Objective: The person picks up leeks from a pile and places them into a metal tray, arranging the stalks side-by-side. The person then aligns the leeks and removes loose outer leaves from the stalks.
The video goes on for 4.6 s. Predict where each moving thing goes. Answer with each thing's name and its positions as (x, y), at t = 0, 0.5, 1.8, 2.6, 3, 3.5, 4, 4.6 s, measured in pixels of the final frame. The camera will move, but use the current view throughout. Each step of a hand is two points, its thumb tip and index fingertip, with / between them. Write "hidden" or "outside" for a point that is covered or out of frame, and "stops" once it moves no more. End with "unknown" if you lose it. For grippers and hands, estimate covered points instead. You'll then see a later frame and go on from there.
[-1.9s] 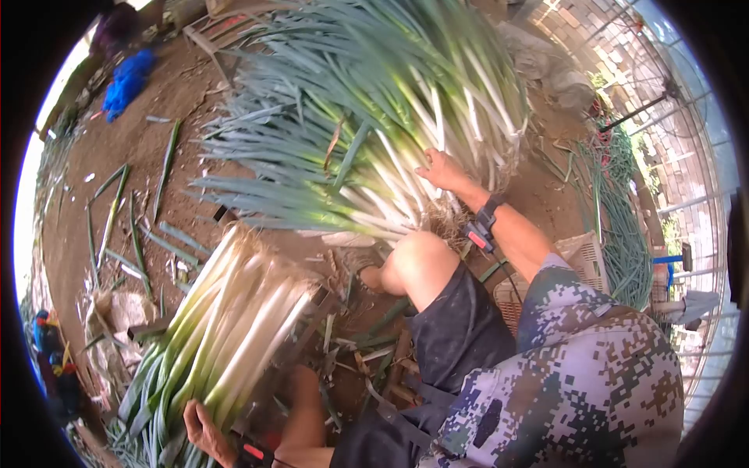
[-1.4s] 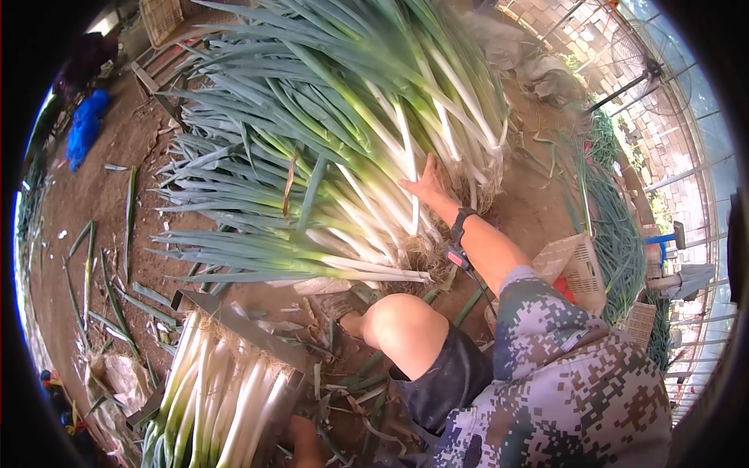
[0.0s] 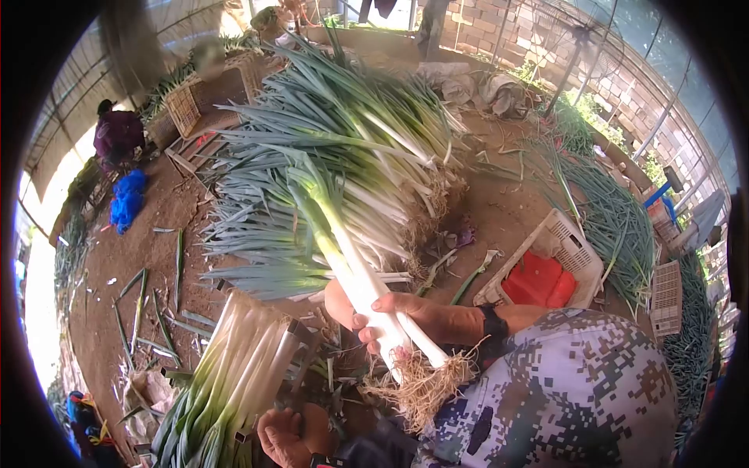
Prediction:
bunch of leeks: (345, 257) (203, 418) (215, 422) (223, 429) (223, 422) (225, 424) (228, 420) (223, 428)
left hand: (262, 426)/(264, 411) outside/(276, 455) (247, 458)/(227, 447) (257, 460)/(240, 454) (264, 458)/(247, 451) (260, 447)/(254, 439) (256, 450)/(255, 444) (263, 455)/(253, 439)
right hand: (375, 301)/(353, 310) outside/(256, 438) (250, 379)/(247, 367) (293, 383)/(279, 379) (294, 387)/(274, 377) (291, 383)/(282, 380) (295, 386)/(284, 381) (263, 391)/(252, 376)

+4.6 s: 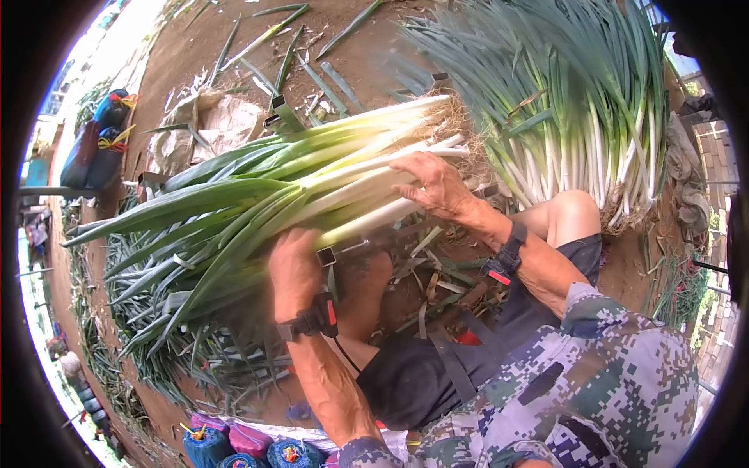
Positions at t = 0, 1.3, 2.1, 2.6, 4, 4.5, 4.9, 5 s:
bunch of leeks: (304, 195) (312, 191) (309, 205) (298, 198) (351, 166) hidden hidden hidden
left hand: (307, 257)/(316, 233) (291, 207)/(283, 205) (287, 206)/(275, 206) (285, 202)/(265, 188) (210, 207)/(195, 205) unknown
right hand: (392, 196)/(390, 171) (385, 190)/(396, 192) (391, 150)/(394, 126) (364, 171)/(364, 140) (433, 132)/(430, 102) unknown

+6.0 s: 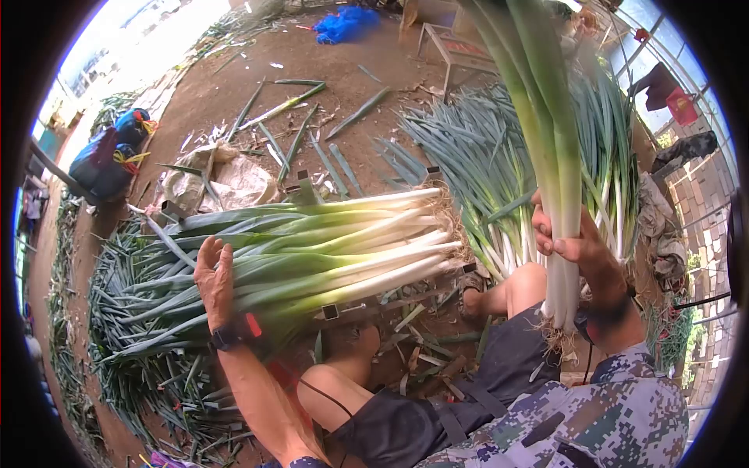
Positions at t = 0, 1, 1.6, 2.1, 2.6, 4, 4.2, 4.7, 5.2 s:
bunch of leeks: (550, 146) (356, 233) (312, 250) (311, 222) (324, 227) (325, 227) (321, 228) (314, 228) (312, 237)
left hand: (225, 247)/(213, 237) (285, 449)/(265, 453) (257, 388)/(247, 378) (269, 236)/(261, 201) (262, 221)/(256, 207) (307, 214)/(299, 192) (297, 217)/(274, 197) (297, 209)/(276, 201) (287, 217)/(271, 206)
right hand: (554, 248)/(534, 199) (450, 363)/(427, 304) (369, 242)/(364, 217) (373, 207)/(371, 190) (369, 204)/(367, 192) (390, 198)/(395, 188) (387, 198)/(393, 188) (389, 194)/(397, 187) (388, 195)/(393, 192)

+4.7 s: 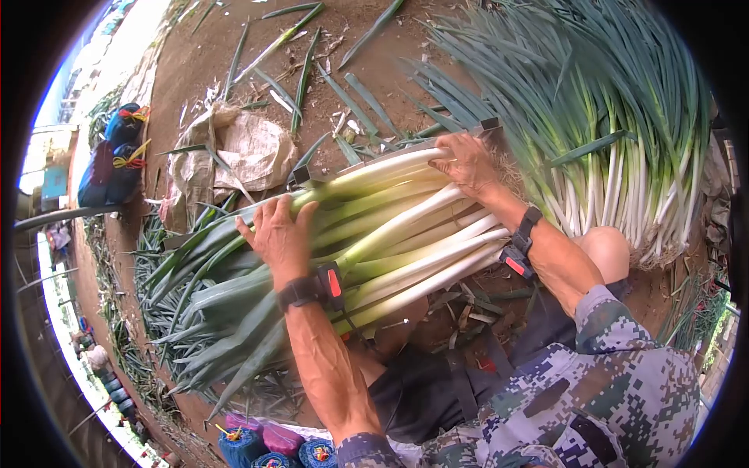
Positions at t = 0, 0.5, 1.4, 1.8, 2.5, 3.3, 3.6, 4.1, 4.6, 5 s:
bunch of leeks: (342, 211) (342, 216) (340, 207) (357, 196) (367, 185) hidden hidden hidden hidden hidden
bunch of leeks: hidden hidden hidden (547, 170) (529, 186) (572, 170) (601, 138) (308, 260) (337, 255) (357, 251)
left hand: (315, 206)/(288, 198) (307, 208)/(285, 196) (327, 227)/(317, 204) (331, 207)/(306, 187) (301, 213)/(283, 195) (311, 257)/(294, 239) (325, 279)/(310, 265) (331, 302)/(323, 299) (315, 309)/(301, 304) (326, 292)/(303, 277)
right hand: (430, 164)/(438, 148) (429, 163)/(434, 152) (432, 159)/(433, 154) (437, 148)/(442, 149) (554, 231)/(561, 217) (603, 242)/(597, 219) (634, 264)/(622, 186) (389, 257)/(366, 222) (408, 258)/(398, 218) (415, 238)/(425, 211)

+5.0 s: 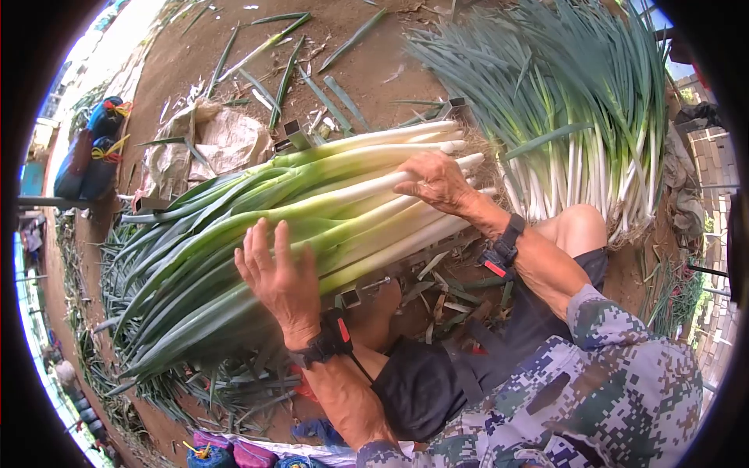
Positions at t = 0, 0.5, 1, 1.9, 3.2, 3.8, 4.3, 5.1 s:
bunch of leeks: (334, 216) (333, 248) (332, 247) (346, 240) (333, 246) (333, 246) (333, 246) hidden
bunch of leeks: hidden hidden hidden hidden (567, 149) (573, 144) (609, 195) (708, 238)
left hand: (303, 248)/(281, 223) (320, 292)/(308, 269) (318, 275)/(310, 276) (312, 261)/(308, 251) (308, 253)/(296, 246) (306, 257)/(303, 258) (310, 256)/(306, 256) (312, 256)/(305, 255)
right hand: (394, 193)/(403, 173) (414, 241)/(409, 219) (401, 218)/(400, 191) (405, 239)/(404, 219) (548, 192)/(570, 186) (573, 196)/(577, 191) (612, 250)/(606, 251) unknown

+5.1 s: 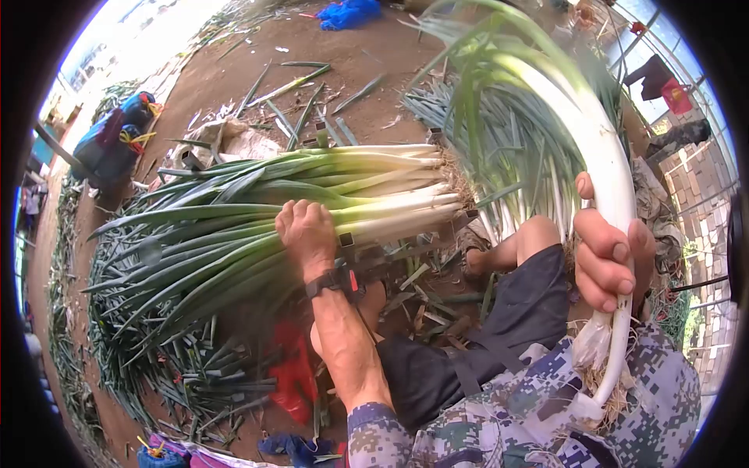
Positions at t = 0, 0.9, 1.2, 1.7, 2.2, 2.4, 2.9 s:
bunch of leeks: (568, 99) (320, 187) (339, 185) (329, 194) (311, 207) (307, 213) (304, 216)
left hand: (322, 208)/(317, 208) (320, 200)/(318, 192) (341, 166)/(334, 147) (286, 168)/(273, 175) (242, 179)/(231, 197) (231, 185)/(219, 190) (203, 197)/(194, 209)
right hand: (637, 209)/(574, 176) (413, 171)/(407, 162) (396, 180)/(387, 169) (414, 189)/(416, 179) stops

